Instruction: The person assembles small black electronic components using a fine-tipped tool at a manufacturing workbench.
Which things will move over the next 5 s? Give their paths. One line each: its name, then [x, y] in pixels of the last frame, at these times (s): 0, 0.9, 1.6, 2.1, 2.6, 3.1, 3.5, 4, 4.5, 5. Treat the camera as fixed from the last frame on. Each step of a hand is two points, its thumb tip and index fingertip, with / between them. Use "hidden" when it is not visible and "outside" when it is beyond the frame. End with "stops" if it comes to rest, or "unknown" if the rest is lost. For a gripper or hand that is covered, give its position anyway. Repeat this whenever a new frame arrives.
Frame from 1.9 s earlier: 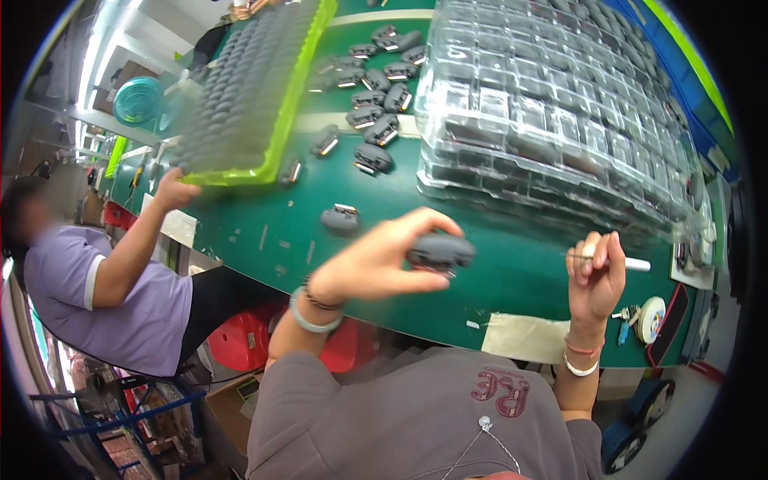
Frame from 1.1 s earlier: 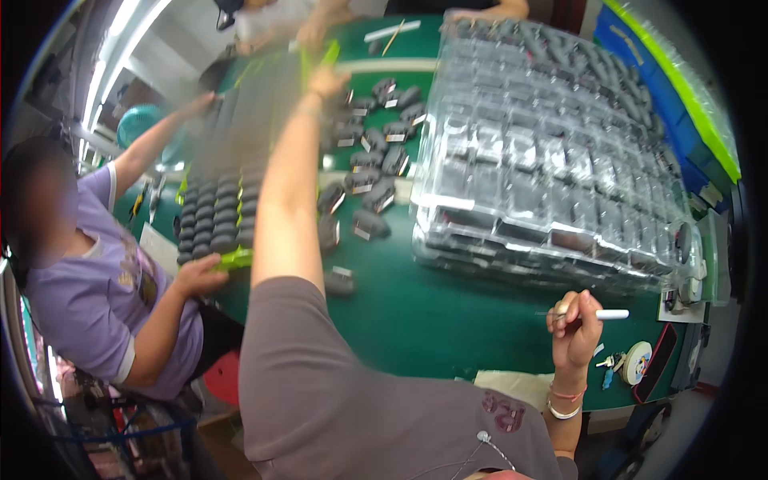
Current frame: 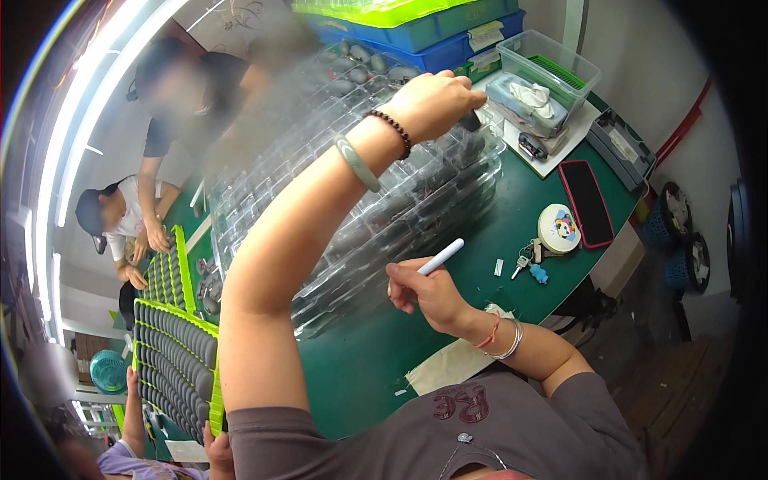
white-handled fine-tipped tool: [430, 265] [450, 277] [423, 293] [421, 294] [420, 291] [420, 292] [411, 288] [422, 289] [423, 299] [431, 275]
dark gray earbud case assembly: [470, 119] [331, 297] [360, 321] [359, 322] [360, 322] [360, 323] [359, 325] [354, 322] [363, 325] [258, 359]
left hand: [458, 108]/[473, 103] [346, 310]/[333, 268] [376, 337]/[361, 299] [376, 337]/[361, 300] [376, 338]/[361, 301] [377, 338]/[362, 301] [376, 340]/[361, 303] [372, 337]/[358, 301] [377, 340]/[366, 303] [272, 365]/[258, 343]
right hand: [392, 265]/[399, 294] [429, 253]/[428, 292] [394, 284]/[402, 314] [397, 283]/[404, 312] [398, 276]/[407, 311] [397, 279]/[407, 310] [394, 274]/[405, 305] [407, 268]/[412, 304] [393, 291]/[403, 318] [416, 253]/[427, 287]

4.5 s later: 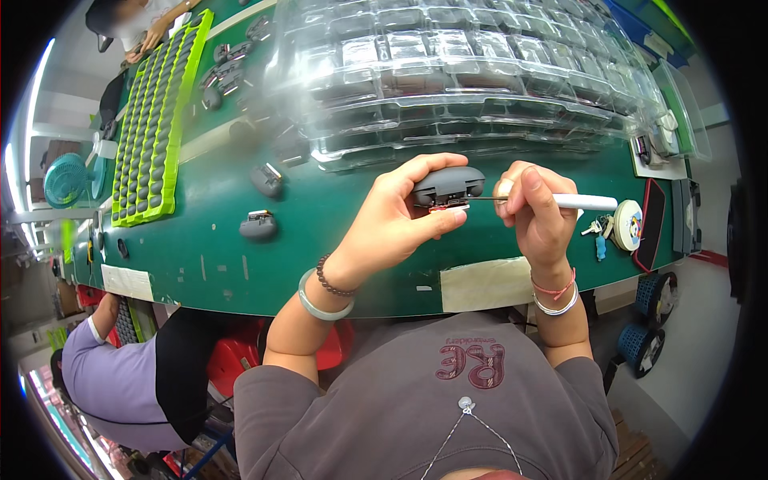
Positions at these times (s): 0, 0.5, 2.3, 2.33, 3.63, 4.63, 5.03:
white-handled fine-tipped tool: [557, 200] [563, 181] [539, 171] [543, 173] [543, 201] stops
dark gray earbud case assembly: [449, 187] [260, 177] hidden hidden hidden hidden hidden
dark gray earbud case assembly: hidden hidden outside outside hidden [431, 187] [437, 193]
left hand: [463, 217]/[463, 162] [279, 191]/[268, 154] outside outside unknown
right hand: [532, 169]/[508, 207] [559, 147]/[549, 190] [508, 150]/[503, 186] [511, 151]/[506, 187] [519, 172]/[502, 212] [531, 162]/[510, 206] [520, 168]/[502, 206]

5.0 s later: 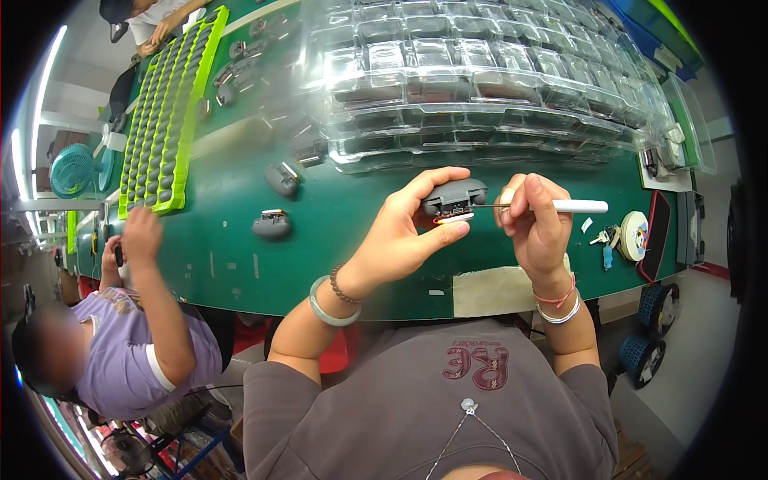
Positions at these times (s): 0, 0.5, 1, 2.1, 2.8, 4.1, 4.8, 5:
white-handled fine-tipped tool: [553, 205] [556, 209] [537, 186] [552, 182] [541, 180] [588, 193] [564, 207] [568, 210]
dark gray earbud case assembly: [454, 198] [461, 219] [461, 215] [247, 92] hidden hidden hidden hidden
dark gray earbud case assembly: hidden hidden hidden hidden hidden [486, 156] [453, 189] [454, 190]
left hand: [467, 229]/[465, 175] [468, 248]/[478, 197] [473, 244]/[478, 197] [256, 101]/[242, 88] outside [483, 179]/[486, 121] [466, 223]/[465, 163] [466, 225]/[465, 165]
right hand: [535, 177]/[516, 214] [526, 184]/[522, 230] [530, 157]/[528, 200] [536, 157]/[531, 195] [512, 160]/[508, 197] [574, 159]/[556, 197] [543, 175]/[521, 211] [551, 177]/[525, 214]

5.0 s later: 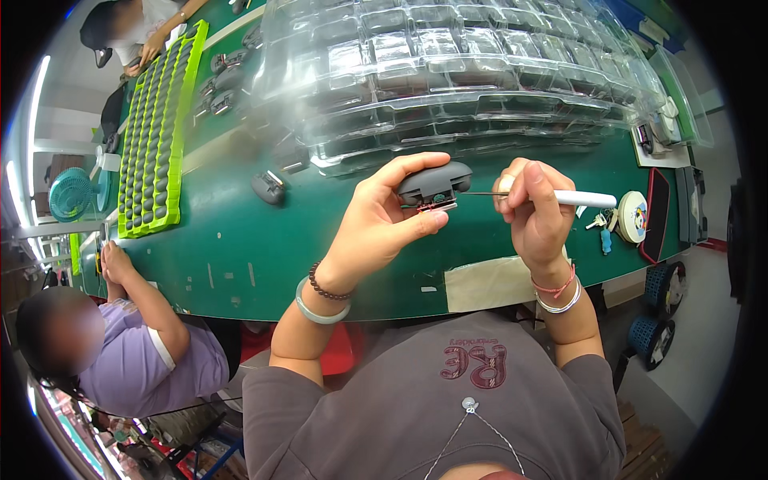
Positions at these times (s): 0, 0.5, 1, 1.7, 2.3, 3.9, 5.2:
white-handled fine-tipped tool: [556, 197] [548, 196] [539, 189] [543, 194] [511, 181] [548, 177] [536, 180]
dark gray earbud case assembly: [434, 185] [440, 191] [444, 197] [444, 197] [437, 194] [201, 136] hidden
left hand: [450, 220]/[445, 158] [453, 223]/[453, 166] [454, 230]/[457, 172] [453, 226]/[455, 170] [449, 227]/[448, 164] [217, 139]/[203, 133] outside
right hand: [535, 163]/[512, 204] [522, 167]/[503, 205] [517, 161]/[505, 209] [524, 164]/[510, 211] [498, 153]/[507, 196] [535, 148]/[530, 192] [506, 160]/[499, 201]

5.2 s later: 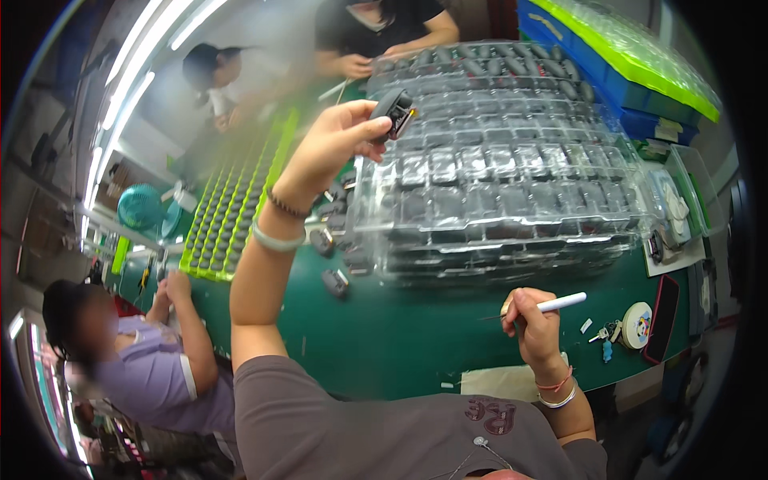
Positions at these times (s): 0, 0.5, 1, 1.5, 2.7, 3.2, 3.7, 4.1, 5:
white-handled fine-tipped tool: [540, 307] [514, 338] [500, 339] [498, 339] [524, 334] [512, 319] [520, 324] [520, 331] [513, 321]
dark gray earbud case assembly: [392, 115] [427, 318] [446, 320] [445, 321] [455, 325] [451, 321] [448, 318] [449, 319] [454, 325]
left hand: [388, 119]/[396, 117] [422, 337]/[436, 288] [452, 345]/[455, 300] [450, 347]/[450, 303] [461, 347]/[462, 305] [459, 343]/[457, 299] [459, 341]/[456, 300] [459, 342]/[453, 301] [462, 348]/[459, 304]
right hand: [519, 292]/[510, 323] [478, 333]/[487, 330] [460, 341]/[479, 329] [459, 343]/[477, 332] [546, 311]/[497, 341] [528, 285]/[504, 329] [538, 292]/[505, 334] [535, 305]/[499, 340] [518, 289]/[505, 336]

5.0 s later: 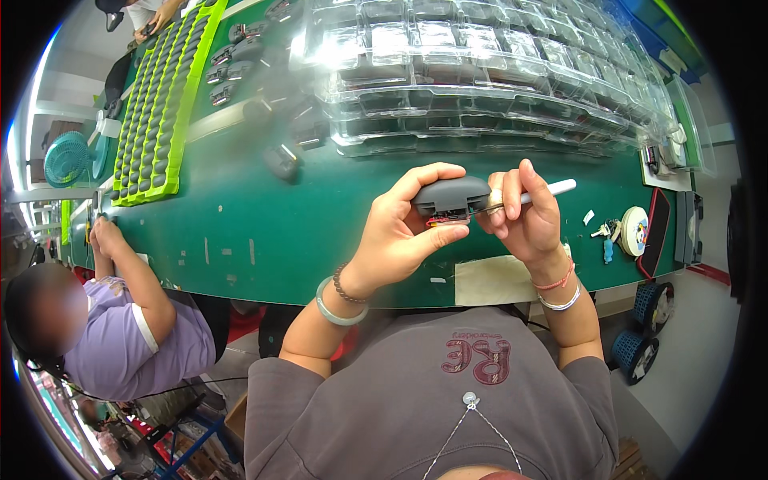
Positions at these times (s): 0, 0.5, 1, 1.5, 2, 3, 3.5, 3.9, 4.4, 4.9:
white-handled fine-tipped tool: [527, 198] [536, 200] [545, 197] [547, 198] [539, 195] [548, 199] [558, 198] [539, 199] [535, 201] [525, 188]
dark gray earbud case assembly: [451, 199] [439, 188] [385, 203] [225, 44] hidden hidden hidden hidden hidden hidden
dark gray earbud case assembly: hidden hidden hidden hidden hidden outside [412, 153] [434, 175] [439, 180] [444, 183]
left hand: [464, 232]/[455, 172] [458, 216]/[446, 164] [397, 223]/[387, 172] [239, 45]/[222, 47] outside outside [419, 182]/[421, 124] [439, 201]/[443, 153] [443, 205]/[449, 156] [450, 213]/[454, 161]
right hand: [530, 158]/[518, 216] [550, 161]/[517, 209] [557, 163]/[528, 206] [551, 161]/[520, 203] [530, 161]/[505, 200] [533, 166]/[508, 202] [555, 167]/[524, 201] [533, 171]/[504, 208] [518, 172]/[492, 210] [515, 159]/[504, 203]

